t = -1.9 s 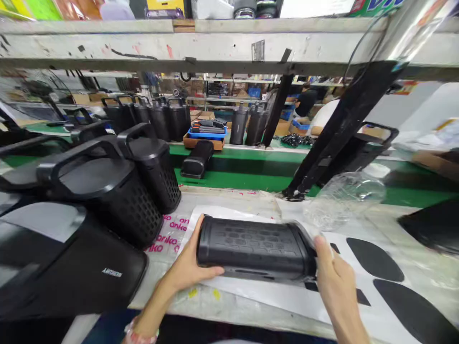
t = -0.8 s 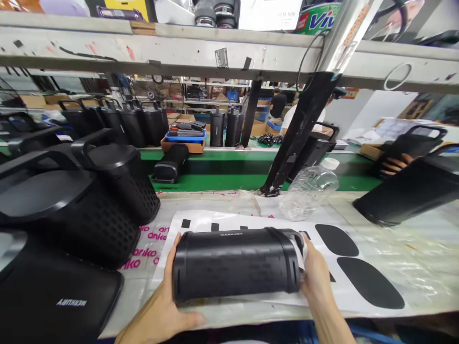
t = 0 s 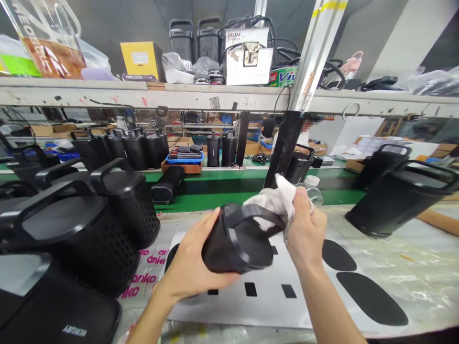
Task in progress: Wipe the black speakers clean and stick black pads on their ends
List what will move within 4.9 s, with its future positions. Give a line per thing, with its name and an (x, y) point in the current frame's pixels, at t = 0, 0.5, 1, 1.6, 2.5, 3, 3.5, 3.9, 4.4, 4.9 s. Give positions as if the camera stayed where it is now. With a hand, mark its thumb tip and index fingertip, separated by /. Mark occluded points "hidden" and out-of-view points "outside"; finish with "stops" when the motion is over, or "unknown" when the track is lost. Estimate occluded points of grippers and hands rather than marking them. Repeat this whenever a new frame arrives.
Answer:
black speaker with handle: (229, 244) (219, 238) (204, 234) (224, 240) (251, 287) (234, 233) (224, 200) (218, 174) (211, 180) (211, 180)
black speaker with handle: (299, 167) (299, 167) (299, 167) (299, 167) (299, 167) (299, 167) (299, 167) (299, 167) (299, 167) (253, 174)
white wiping cloth: (276, 203) (280, 221) (251, 281) (252, 210) (292, 225) (281, 205) (271, 188) (224, 190) (237, 166) (248, 146)
left hand: (230, 272)/(219, 209) (220, 247)/(203, 199) (207, 250)/(161, 221) (217, 273)/(191, 223) (203, 316)/(191, 241) unknown
right hand: (301, 190)/(299, 222) (296, 214)/(299, 246) (272, 237)/(282, 270) (266, 223)/(247, 215) (288, 211)/(281, 214) unknown

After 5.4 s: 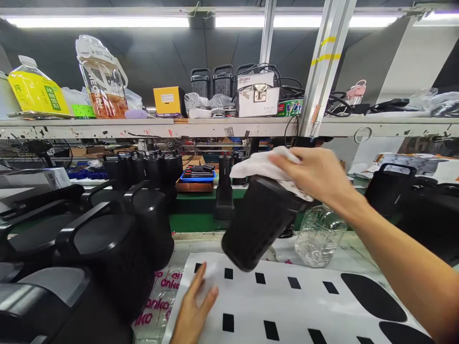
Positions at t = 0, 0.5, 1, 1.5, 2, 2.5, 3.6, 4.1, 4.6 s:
black speaker with handle: (264, 220) (254, 272) (227, 245) (223, 244) (234, 250) (237, 244) (238, 242) (237, 248) (235, 254)
white wiping cloth: (267, 167) (263, 220) (260, 263) (257, 299) (278, 289) (283, 271) stops
black adhesive pad: (409, 335) (409, 335) (409, 335) (409, 335) (409, 335) (394, 336) (397, 334) (425, 336) (451, 322)
left hand: (208, 287)/(208, 267) outside/(176, 257) (245, 281)/(195, 214) (217, 235)/(186, 202) (230, 238)/(189, 199) (234, 237)/(199, 201) (236, 236)/(198, 201) unknown

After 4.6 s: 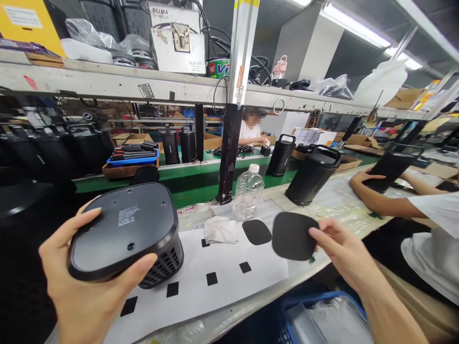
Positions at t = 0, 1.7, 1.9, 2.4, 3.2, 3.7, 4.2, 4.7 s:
black speaker with handle: (136, 239) (140, 269) (138, 270) (158, 269) (158, 269) (158, 267) (158, 269) (158, 272)
left hand: (158, 246)/(92, 206) (165, 332)/(97, 243) (175, 310)/(107, 244) (180, 304)/(90, 235) (184, 304)/(87, 239) (184, 303)/(87, 236) (187, 305)/(85, 238) (190, 308)/(86, 240)

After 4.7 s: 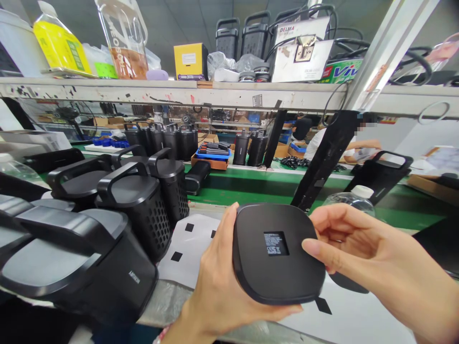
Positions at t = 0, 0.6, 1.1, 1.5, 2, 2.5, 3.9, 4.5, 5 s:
black speaker with handle: (277, 255) (277, 255) (277, 254) (261, 237) (247, 229) (266, 239) (252, 239) (280, 257) (281, 260)
white wiping cloth: hidden hidden hidden hidden (291, 242) (334, 247) hidden (347, 282) (384, 292)
black adhesive pad: (279, 250) (279, 251) (278, 249) (262, 232) (202, 197) hidden hidden hidden hidden
left hand: (295, 305)/(234, 207) (292, 304)/(234, 208) (292, 297)/(243, 217) (274, 272)/(231, 207) (207, 212)/(193, 193) (212, 204)/(222, 207) (214, 217)/(216, 217) (236, 272)/(238, 224) (237, 272)/(238, 226)
right hand: (302, 241)/(310, 231) (301, 235)/(309, 229) (290, 212)/(309, 215) (285, 217)/(266, 195) (295, 243)/(288, 241) (327, 236)/(333, 260) unknown

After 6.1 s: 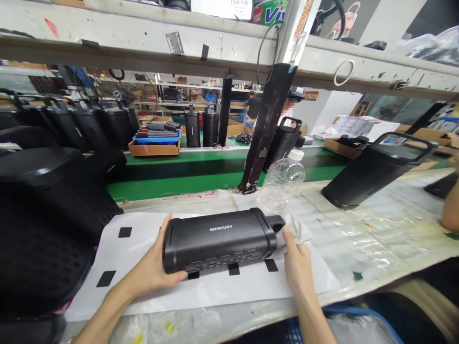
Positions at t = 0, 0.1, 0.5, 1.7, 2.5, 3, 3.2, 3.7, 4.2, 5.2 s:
black speaker with handle: (221, 240) (224, 241) (233, 238) (225, 245) (225, 242) (226, 238) (226, 239) (225, 243) (228, 245) (239, 252)
white wiping cloth: (296, 232) (307, 238) (193, 240) (257, 231) (322, 266) (280, 278) (280, 266) (278, 239) (273, 241) (314, 242)
left hand: (182, 268)/(166, 215) (182, 270)/(169, 214) (183, 276)/(172, 218) (186, 283)/(180, 221) (184, 267)/(180, 223) (183, 268)/(179, 224) (185, 271)/(172, 225) (185, 273)/(180, 226) (189, 280)/(177, 217) (184, 280)/(178, 220)
right hand: (288, 227)/(291, 252) (299, 230)/(292, 239) (200, 271)/(188, 235) (236, 249)/(234, 222) (316, 248)/(307, 265) (283, 284)/(273, 258) unknown

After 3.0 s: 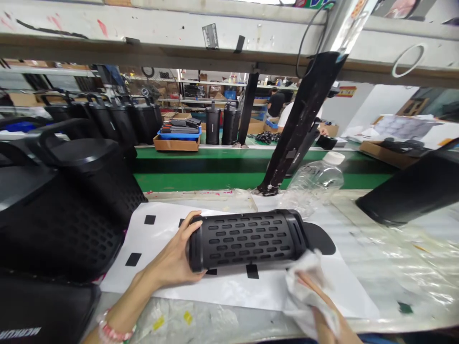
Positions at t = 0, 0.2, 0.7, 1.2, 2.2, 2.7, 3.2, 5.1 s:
black speaker with handle: (247, 240) (249, 241) (247, 246) (249, 247) (262, 257) (257, 227) (233, 217) (226, 247)
white wiping cloth: (307, 291) (307, 279) (307, 249) (304, 251) (353, 260) (323, 163) (304, 226) (278, 230)
left hand: (202, 262)/(202, 220) (204, 266)/(197, 220) (206, 268)/(202, 221) (208, 276)/(198, 212) (204, 275)/(200, 215) (256, 263)/(228, 185) (241, 227)/(215, 172) (225, 247)/(211, 216)

